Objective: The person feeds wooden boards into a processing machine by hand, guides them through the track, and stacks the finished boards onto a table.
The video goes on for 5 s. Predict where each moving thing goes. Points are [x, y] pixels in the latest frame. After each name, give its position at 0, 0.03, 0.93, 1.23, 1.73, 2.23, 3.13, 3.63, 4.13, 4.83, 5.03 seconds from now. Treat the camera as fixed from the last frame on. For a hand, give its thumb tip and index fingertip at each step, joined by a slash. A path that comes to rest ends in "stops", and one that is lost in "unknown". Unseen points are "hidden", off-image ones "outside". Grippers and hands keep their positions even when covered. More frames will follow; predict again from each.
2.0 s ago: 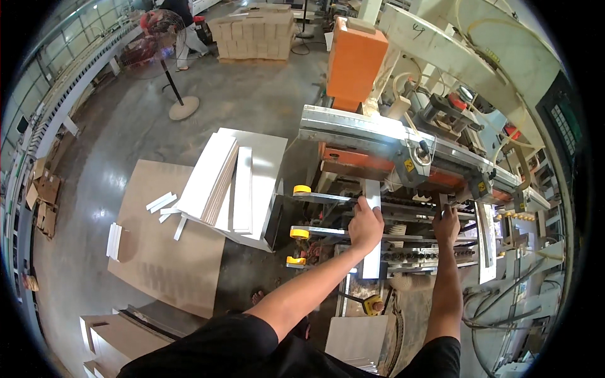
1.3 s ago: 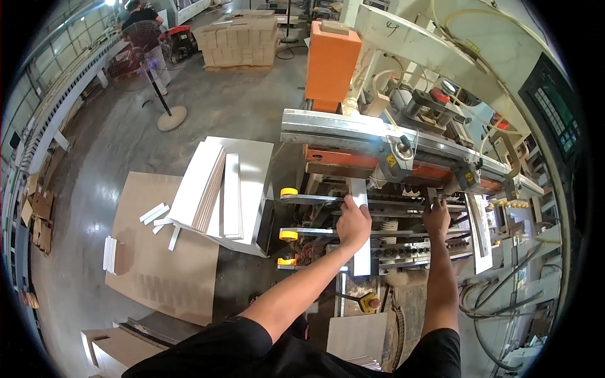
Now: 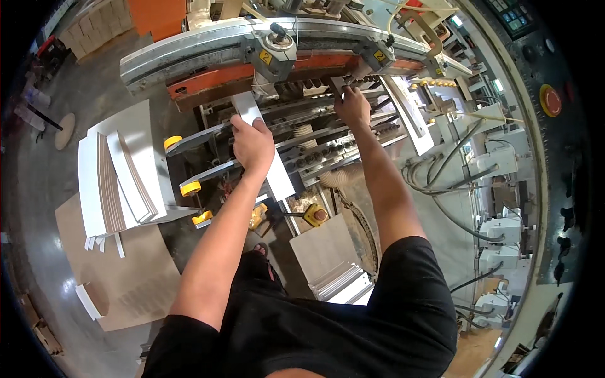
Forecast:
bundle of narrow white boards: [264, 146] [264, 146] [265, 146] [265, 146] [264, 145] [265, 146] [264, 146] [257, 146] [240, 157] [249, 148] [248, 147]
left hand: [257, 119]/[242, 122] [257, 119]/[242, 122] [258, 120]/[243, 122] [257, 120]/[242, 123] [258, 119]/[242, 122] [258, 119]/[243, 122] [259, 120]/[245, 123] [246, 122]/[233, 119] [245, 133]/[231, 127] [259, 138]/[241, 142] [256, 133]/[239, 137]
right hand: [338, 102]/[344, 89] [338, 102]/[344, 90] [340, 98]/[344, 89] [340, 99]/[344, 90] [339, 99]/[344, 88] [342, 119]/[344, 101] [342, 102]/[344, 92] [336, 99]/[338, 88] [331, 99]/[333, 87] stops

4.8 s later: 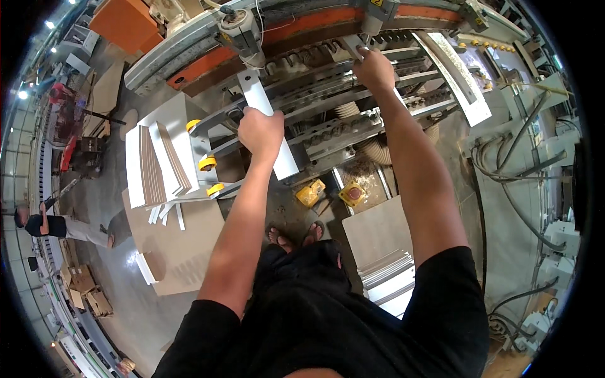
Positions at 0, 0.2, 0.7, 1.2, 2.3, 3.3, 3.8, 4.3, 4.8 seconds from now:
bundle of narrow white boards: [268, 124] [266, 123] [268, 120] [278, 119] [280, 113] [267, 122] [270, 125] [278, 118] [283, 116]
left hand: [276, 113]/[260, 119] [272, 109]/[258, 114] [276, 96]/[256, 108] [279, 102]/[262, 102] [278, 94]/[261, 97] [270, 98]/[251, 107] [270, 101]/[252, 107] [279, 95]/[257, 98] [282, 93]/[260, 97]
right hand: [356, 65]/[358, 50] [355, 67]/[358, 50] [355, 63]/[361, 48] [368, 61]/[372, 48] [368, 59]/[371, 49] [356, 64]/[358, 50] [361, 66]/[361, 50] [366, 60]/[370, 48] [366, 58]/[375, 48]

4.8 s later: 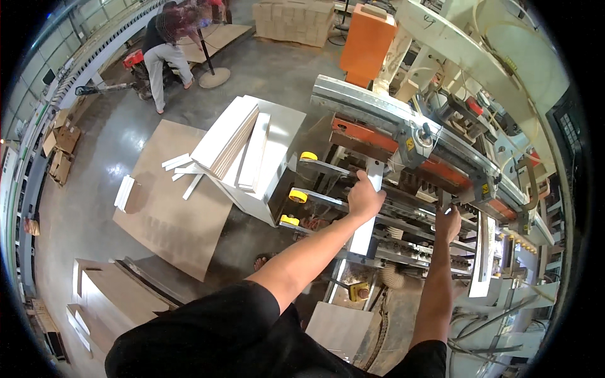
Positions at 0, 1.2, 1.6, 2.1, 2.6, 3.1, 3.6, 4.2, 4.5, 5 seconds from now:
left hand: [381, 192]/[364, 180] [382, 189]/[361, 179] [376, 183]/[359, 178] [377, 184]/[359, 178] [376, 184]/[359, 178] [378, 186]/[361, 180] [378, 186]/[365, 180] [373, 183]/[355, 178] [375, 182]/[356, 178] [368, 174]/[348, 170]
right hand: [441, 209]/[450, 205] [439, 214]/[452, 208] [438, 209]/[448, 208] [438, 208]/[447, 209] [437, 210]/[446, 210] [440, 211]/[450, 211] [442, 209]/[452, 207] [436, 208]/[445, 206] [434, 210]/[442, 209] [410, 257]/[424, 257]

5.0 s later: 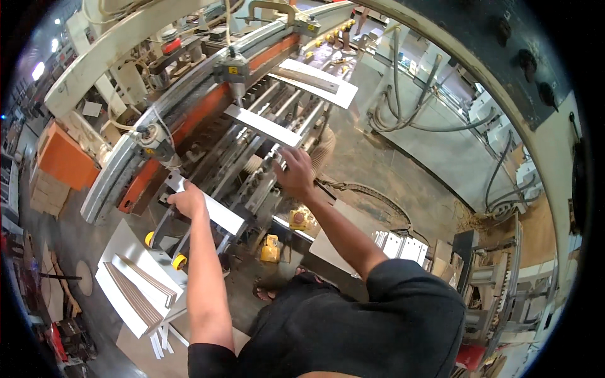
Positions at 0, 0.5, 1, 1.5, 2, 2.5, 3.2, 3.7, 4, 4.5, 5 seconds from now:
bundle of narrow white boards: [206, 204] [199, 203] [194, 198] [181, 203] [203, 200] stops
bundle of narrow white boards: [264, 126] [264, 126] [264, 126] [264, 126] [264, 126] [264, 126] [264, 126] [261, 124] [272, 145] [282, 196] [285, 209]
left hand: [185, 181]/[177, 198] [175, 176]/[165, 194] [171, 171]/[159, 191] [156, 177]/[156, 188] [175, 194]/[171, 203] [196, 215]/[191, 216] [200, 216]/[194, 215] [200, 217]/[194, 215] [194, 214]/[189, 212] [285, 190]/[266, 176] [289, 200]/[273, 184]
right hand: [276, 165]/[280, 149] [341, 299]/[343, 303] [342, 280]/[344, 281] [337, 297]/[339, 297] [342, 269]/[341, 267] [251, 221]/[254, 197] [234, 188]/[237, 163] [283, 142]/[281, 127] [303, 169]/[301, 155] [323, 226]/[310, 202] [321, 240]/[304, 214]

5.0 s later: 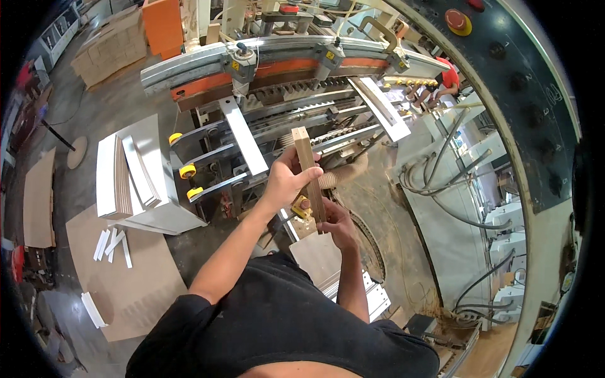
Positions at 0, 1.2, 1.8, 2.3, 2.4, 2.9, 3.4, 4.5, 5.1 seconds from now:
bundle of narrow white boards: [243, 136] [243, 136] [250, 135] [244, 146] [247, 149] [292, 116] [308, 123] [320, 113] [317, 114]
bundle of narrow white boards: [309, 179] [219, 243] [179, 274] [165, 267] [164, 261] [175, 235] [184, 247] [209, 167] [218, 149]
left hand: [320, 170]/[312, 153] [234, 254]/[226, 238] [194, 277]/[182, 275] [177, 265]/[168, 271] [175, 257]/[167, 261] [183, 228]/[178, 229] [190, 239]/[187, 236] [217, 159]/[203, 165] [225, 137]/[206, 138]
right hand: [318, 228]/[316, 199] [257, 234]/[242, 215] [247, 131]/[229, 135] [247, 134]/[233, 131] [263, 132]/[250, 126] [297, 133]/[312, 115] [298, 125]/[300, 113] [310, 109]/[312, 99] [307, 109]/[309, 98]

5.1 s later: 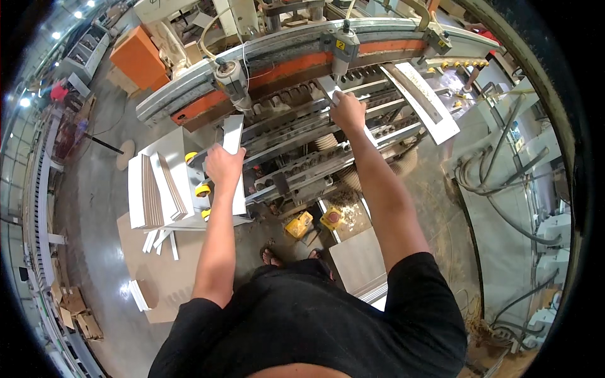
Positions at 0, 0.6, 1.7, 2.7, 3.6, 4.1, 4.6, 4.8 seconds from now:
bundle of narrow white boards: [233, 164] [255, 159] [259, 156] [257, 155] [254, 160] [258, 156] [267, 151] [267, 153]
left hand: [242, 151]/[223, 153] [260, 142]/[243, 146] [258, 136]/[243, 137] [257, 134]/[244, 138] [253, 137]/[238, 141] [256, 132]/[238, 136] [257, 135]/[250, 139] [258, 135]/[251, 139]
right hand: [334, 108]/[337, 94] [336, 109]/[339, 99] [340, 104]/[343, 95] [339, 105]/[340, 89] [333, 106]/[337, 93] [337, 103]/[340, 93] [340, 96]/[348, 90] [345, 102]/[350, 90]

